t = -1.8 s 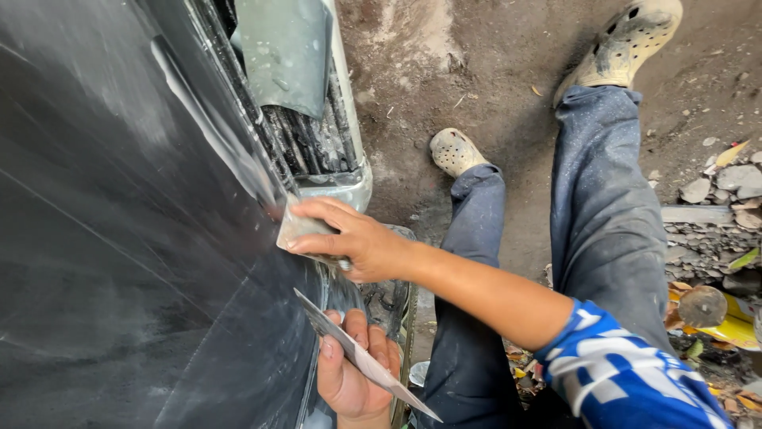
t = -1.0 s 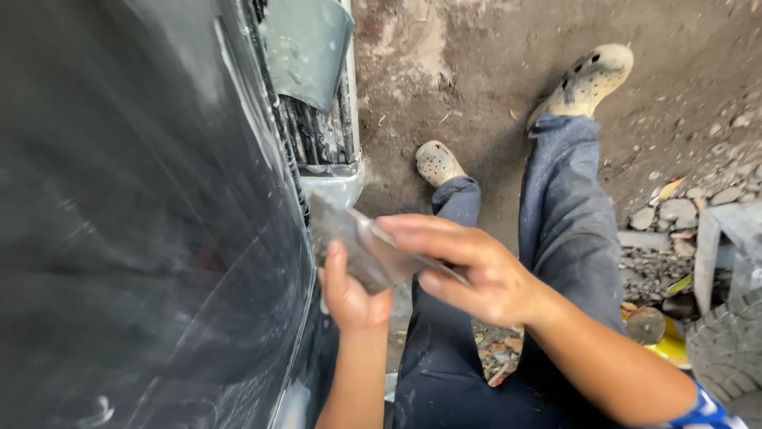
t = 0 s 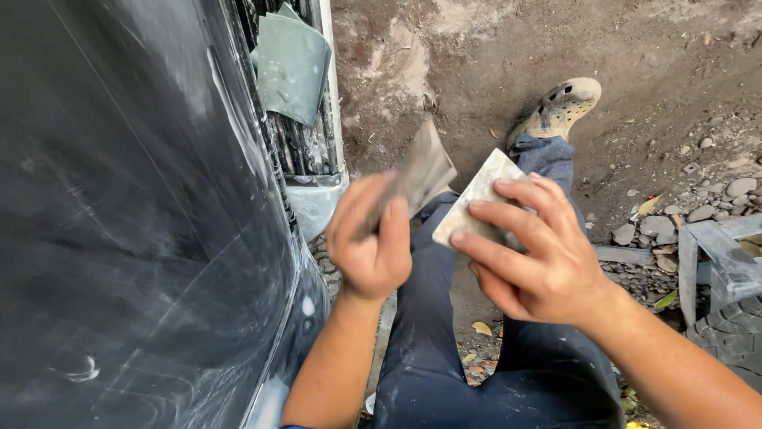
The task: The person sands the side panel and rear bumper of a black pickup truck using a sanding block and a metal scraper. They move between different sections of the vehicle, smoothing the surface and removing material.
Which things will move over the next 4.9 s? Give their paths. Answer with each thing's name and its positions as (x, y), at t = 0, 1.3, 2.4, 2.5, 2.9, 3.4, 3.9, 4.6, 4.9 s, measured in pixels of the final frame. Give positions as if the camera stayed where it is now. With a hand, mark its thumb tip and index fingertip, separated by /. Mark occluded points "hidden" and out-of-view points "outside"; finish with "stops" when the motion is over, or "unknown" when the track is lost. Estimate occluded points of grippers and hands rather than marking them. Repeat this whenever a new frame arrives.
large triangular metal scraper: (417, 173) (262, 326) hidden hidden hidden hidden hidden hidden hidden
small rectangular putty spreader: (482, 205) (302, 223) outside outside hidden hidden hidden hidden hidden
left hand: (404, 198)/(401, 176) (232, 326)/(240, 298) unknown
right hand: (477, 261)/(453, 237) (335, 238)/(291, 230) outside outside unknown

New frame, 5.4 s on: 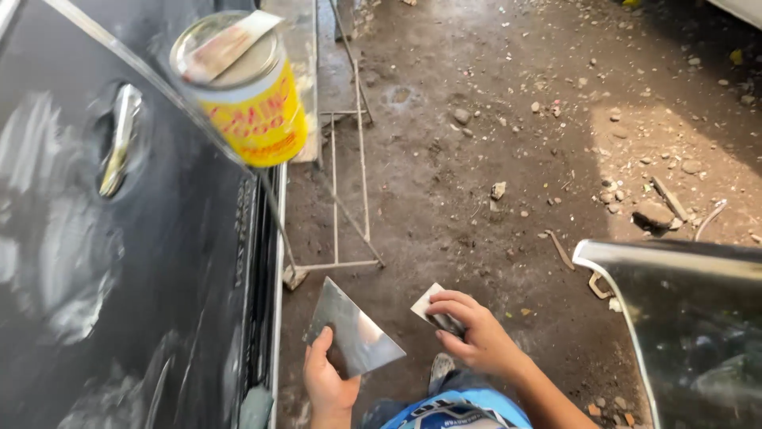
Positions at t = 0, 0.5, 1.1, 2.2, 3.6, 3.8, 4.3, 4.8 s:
large triangular metal scraper: (350, 334) (427, 164) (477, 8) outside outside outside outside outside
small rectangular putty spreader: (437, 310) (496, 173) (492, 25) outside outside outside outside outside
left hand: (322, 333)/(329, 321) (401, 158)/(411, 154) (462, 10)/(468, 10) outside outside outside outside outside
right hand: (442, 343)/(429, 320) (497, 187)/(491, 171) (504, 20)/(488, 21) outside outside outside outside outside

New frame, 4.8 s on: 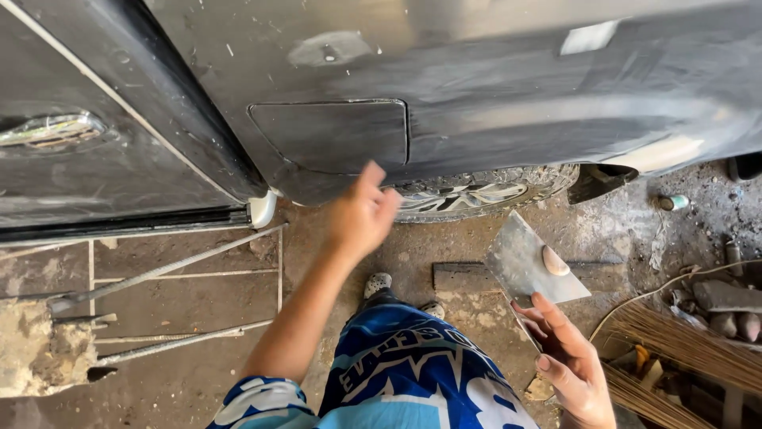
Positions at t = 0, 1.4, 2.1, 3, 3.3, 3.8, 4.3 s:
large triangular metal scraper: (530, 265) (343, 216) (309, 201) (301, 199) (281, 188) (259, 166) (413, 193)
small rectangular putty spreader: (527, 328) (331, 274) (322, 277) (286, 233) (346, 213) (328, 225) (449, 232)
left hand: (400, 201)/(379, 170) (327, 344)/(397, 204) (284, 215)/(306, 208) (285, 198)/(294, 188) (264, 183)/(274, 176) (240, 169)/(241, 160) (407, 199)/(410, 190)
right hand: (539, 362)/(535, 298) (334, 309)/(346, 252) (328, 311)/(321, 266) (281, 273)/(271, 243) (331, 254)/(327, 221) (316, 257)/(312, 227) (428, 267)/(434, 234)

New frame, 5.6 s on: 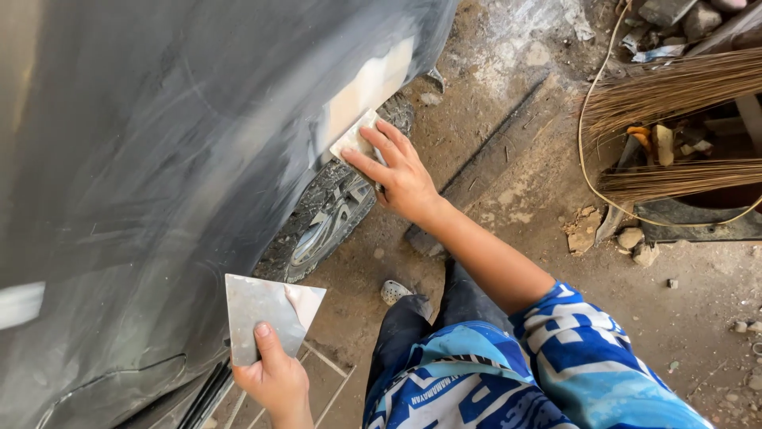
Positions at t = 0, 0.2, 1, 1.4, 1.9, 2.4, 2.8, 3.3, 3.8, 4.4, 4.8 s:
large triangular metal scraper: (269, 312) (276, 304) (317, 265) (305, 270) (193, 328) (198, 335) (202, 293) stops
small rectangular putty spreader: (358, 138) (352, 113) (369, 274) (364, 254) (350, 140) (344, 153) (332, 135) (344, 139) (342, 151) (352, 107) (349, 137)
left hand: (260, 325)/(253, 311) (267, 314)/(261, 294) (302, 277)/(296, 258) (300, 286)/(300, 270) (190, 340)/(171, 318) (192, 341)/(176, 318) (188, 307)/(191, 292) stops
right hand: (376, 178)/(344, 150) (371, 150)/(339, 125) (408, 289)/(356, 268) (403, 287)/(356, 283) (376, 181)/(339, 156) (359, 189)/(328, 164) (352, 173)/(316, 147) (363, 179)/(329, 154) (350, 184)/(325, 163) (359, 147)/(336, 120) (356, 171)/(336, 146)

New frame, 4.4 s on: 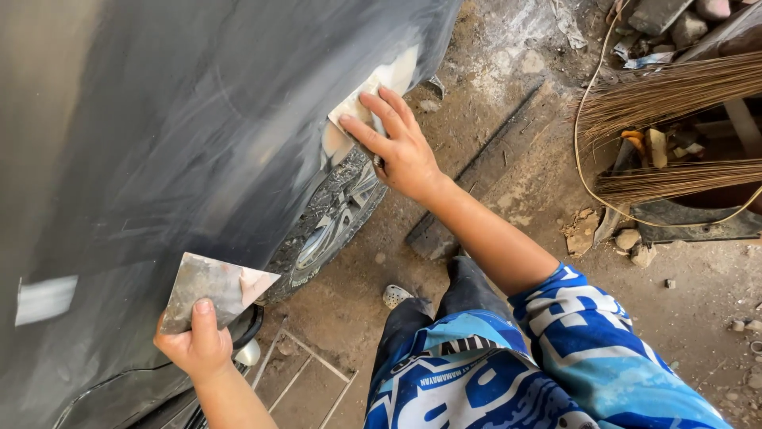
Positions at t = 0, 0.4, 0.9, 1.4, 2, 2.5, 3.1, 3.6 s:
large triangular metal scraper: (213, 288) (215, 292) (291, 272) (329, 240) (306, 234) (279, 232) (365, 211) (416, 186)
small rectangular putty spreader: (360, 108) (356, 138) (353, 272) (426, 224) (424, 234) (449, 230) (453, 184) (463, 171)
left hand: (202, 304)/(200, 288) (204, 305)/(202, 290) (278, 288)/(266, 265) (325, 255)/(313, 236) (302, 246)/(289, 223) (267, 249)/(271, 240) (350, 219)/(341, 208) (410, 191)/(398, 182)
right hand: (366, 148)/(344, 120) (362, 171)/(344, 147) (379, 302)/(353, 272) (441, 269)/(417, 237) (446, 267)/(418, 242) (457, 249)/(434, 220) (464, 194)/(437, 170) (497, 175)/(472, 168)

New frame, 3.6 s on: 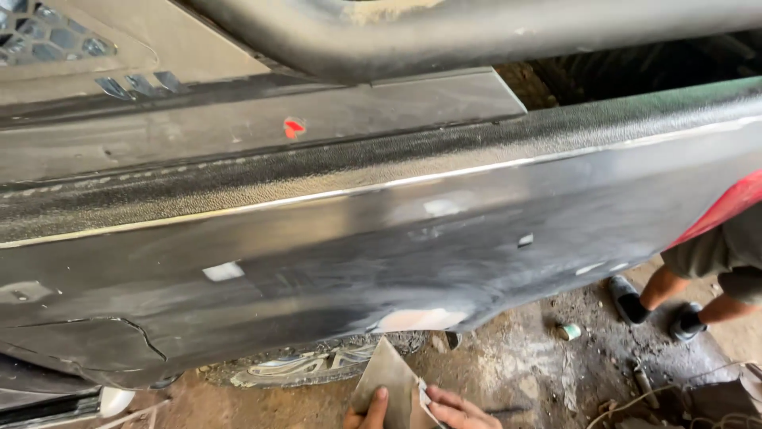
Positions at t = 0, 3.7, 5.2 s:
small rectangular putty spreader: (429, 403) (463, 378) hidden
right hand: (447, 428)/(435, 406) (459, 394)/(459, 366) unknown

